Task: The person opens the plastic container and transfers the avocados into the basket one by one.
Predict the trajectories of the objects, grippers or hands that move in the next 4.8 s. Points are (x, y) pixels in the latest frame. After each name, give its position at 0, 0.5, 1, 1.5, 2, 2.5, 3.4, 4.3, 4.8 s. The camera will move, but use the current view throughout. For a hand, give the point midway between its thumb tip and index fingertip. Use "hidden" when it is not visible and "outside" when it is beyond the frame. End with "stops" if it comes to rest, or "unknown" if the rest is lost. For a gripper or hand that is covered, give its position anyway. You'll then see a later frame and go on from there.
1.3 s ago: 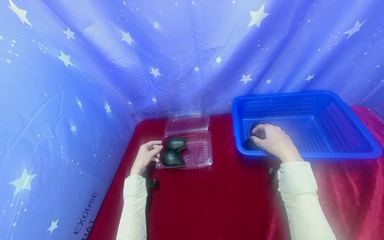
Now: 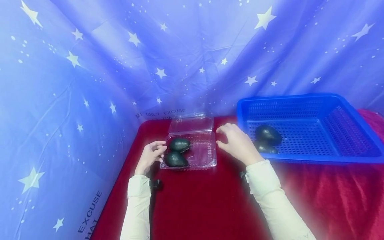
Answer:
dark green avocado: (176, 159) (176, 159) (176, 159) (176, 159) (176, 159) (175, 159) (176, 157) (181, 149) (188, 142)
right hand: (222, 137) (206, 145) (194, 151) (184, 155) (180, 159) (178, 159) (178, 157) (182, 150) (190, 142)

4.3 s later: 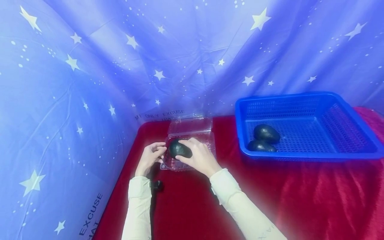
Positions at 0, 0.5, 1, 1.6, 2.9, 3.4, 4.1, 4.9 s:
dark green avocado: (181, 150) (188, 142) (199, 133) (215, 127) (237, 122) (243, 121) (248, 121) (253, 123)
right hand: (182, 150) (189, 142) (202, 131) (219, 125) (243, 120) (249, 118) (254, 117) (260, 118)

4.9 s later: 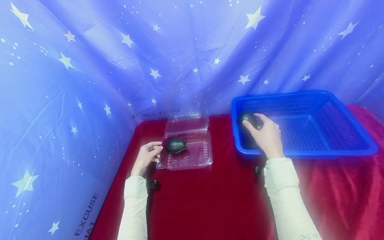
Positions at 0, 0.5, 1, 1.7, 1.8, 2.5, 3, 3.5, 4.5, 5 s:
dark green avocado: (249, 121) (250, 123) (251, 124) (250, 130) stops
right hand: (255, 117) (256, 119) (255, 120) (256, 126) (256, 126) (244, 120) (224, 124) (204, 130) (185, 142) (179, 145)

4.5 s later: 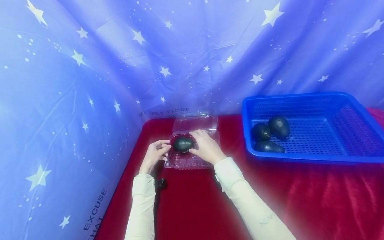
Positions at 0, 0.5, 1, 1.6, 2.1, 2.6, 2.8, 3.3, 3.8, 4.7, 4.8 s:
dark green avocado: (182, 144) (183, 144) (183, 145) (184, 146) (189, 142) (199, 134) (204, 131) (214, 126) (231, 124) (252, 122) (255, 122)
right hand: (194, 142) (188, 144) (186, 146) (185, 147) (192, 142) (202, 134) (208, 130) (220, 125) (236, 124) (259, 120) (261, 120)

